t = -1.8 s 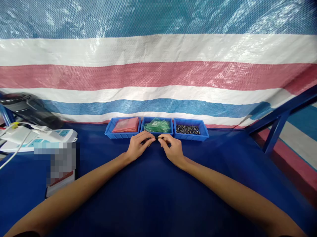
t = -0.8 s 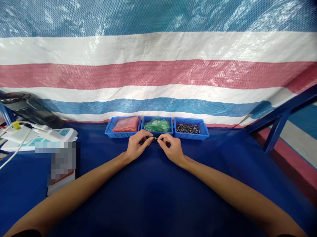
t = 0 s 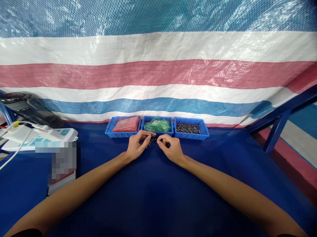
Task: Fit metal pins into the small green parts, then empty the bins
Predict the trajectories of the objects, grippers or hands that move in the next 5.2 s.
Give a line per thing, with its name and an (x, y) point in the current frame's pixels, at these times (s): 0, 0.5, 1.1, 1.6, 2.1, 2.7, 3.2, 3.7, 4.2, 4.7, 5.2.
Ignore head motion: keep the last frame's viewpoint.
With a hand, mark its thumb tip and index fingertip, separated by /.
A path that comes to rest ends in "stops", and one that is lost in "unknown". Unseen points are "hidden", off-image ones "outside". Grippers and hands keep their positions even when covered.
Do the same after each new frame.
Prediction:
left hand: (150, 138)/(150, 136) (149, 135)/(154, 131) (153, 139)/(154, 134) (154, 138)/(154, 138) (148, 135)/(152, 135) (152, 138)/(154, 137) (155, 140)/(154, 136) (154, 138)/(154, 138) (152, 138)/(151, 137) (153, 138)/(153, 135) (154, 139)/(153, 139)
right hand: (159, 141)/(158, 143) (160, 140)/(158, 141) (159, 140)/(156, 138) (160, 139)/(157, 140) (158, 140)/(157, 143) (158, 140)/(156, 139) (155, 142)/(153, 142) (158, 140)/(154, 140) (157, 140)/(161, 148) (159, 140)/(156, 136) (160, 139)/(157, 141)

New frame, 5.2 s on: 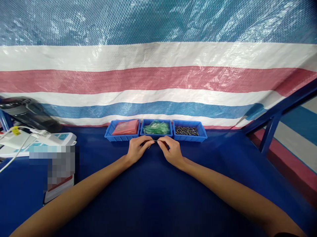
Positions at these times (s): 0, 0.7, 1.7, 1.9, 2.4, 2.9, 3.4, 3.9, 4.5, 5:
bunch of dark metal pins: (151, 145) (151, 145) (151, 145) (151, 145) (151, 145) (156, 141) (156, 139) stops
left hand: (153, 142)/(153, 142) (148, 139)/(151, 140) (147, 138)/(151, 136) (147, 137)/(150, 135) (146, 135)/(149, 134) (150, 138)/(153, 135) (152, 139)/(154, 138) (150, 137)/(153, 135) (152, 139)/(155, 135) (154, 140)/(155, 140)
right hand: (160, 142)/(157, 144) (158, 143)/(156, 146) (167, 133)/(165, 137) (182, 121)/(177, 122) (156, 147)/(153, 144) (159, 142)/(158, 143) (159, 142)/(157, 142) (160, 141)/(157, 140) stops

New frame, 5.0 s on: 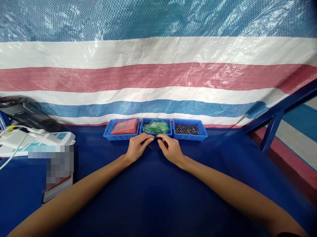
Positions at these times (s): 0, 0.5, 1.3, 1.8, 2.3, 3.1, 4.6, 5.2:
left hand: (153, 139)/(154, 138) (153, 139)/(154, 139) (153, 140)/(155, 138) (149, 139)/(153, 139) (148, 140)/(148, 143) (155, 143)/(151, 146) (152, 140)/(155, 136) (151, 141)/(156, 137)
right hand: (159, 141)/(156, 137) (157, 142)/(154, 143) (159, 140)/(156, 141) (158, 142)/(156, 145) (158, 142)/(156, 145) (158, 143)/(155, 144) (157, 143)/(155, 146) (159, 142)/(156, 139)

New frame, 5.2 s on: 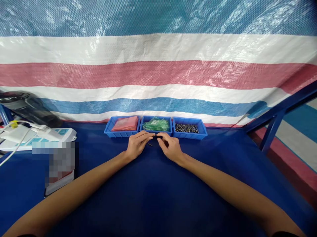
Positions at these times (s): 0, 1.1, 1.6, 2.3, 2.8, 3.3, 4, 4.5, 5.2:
right hand: (159, 139)/(156, 136) (159, 138)/(157, 138) (158, 139)/(157, 140) (158, 139)/(157, 140) (157, 140)/(156, 141) (158, 140)/(156, 141) (159, 139)/(155, 138) (155, 143)/(153, 143) (178, 120)/(174, 123)

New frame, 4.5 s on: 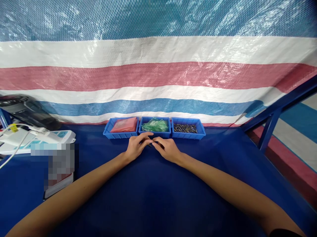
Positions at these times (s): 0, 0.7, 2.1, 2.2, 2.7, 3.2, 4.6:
small dark metal pin: hidden (161, 140) (155, 138) (155, 138) (153, 139) hidden hidden
right hand: (154, 143)/(152, 143) (176, 120)/(172, 123) (156, 140)/(155, 141) (156, 141)/(154, 141) (155, 142)/(153, 141) (154, 142)/(152, 142) (156, 142)/(154, 143)

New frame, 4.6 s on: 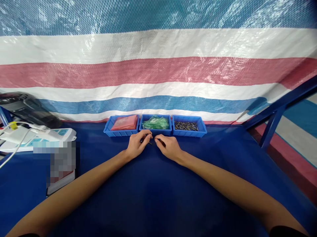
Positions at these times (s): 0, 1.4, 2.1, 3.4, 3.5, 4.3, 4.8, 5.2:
right hand: (157, 140)/(154, 141) (156, 139)/(160, 146) (157, 139)/(159, 140) (156, 141)/(156, 141) (156, 141)/(156, 142) (159, 138)/(156, 135) (156, 141)/(153, 142) (158, 138)/(156, 139)

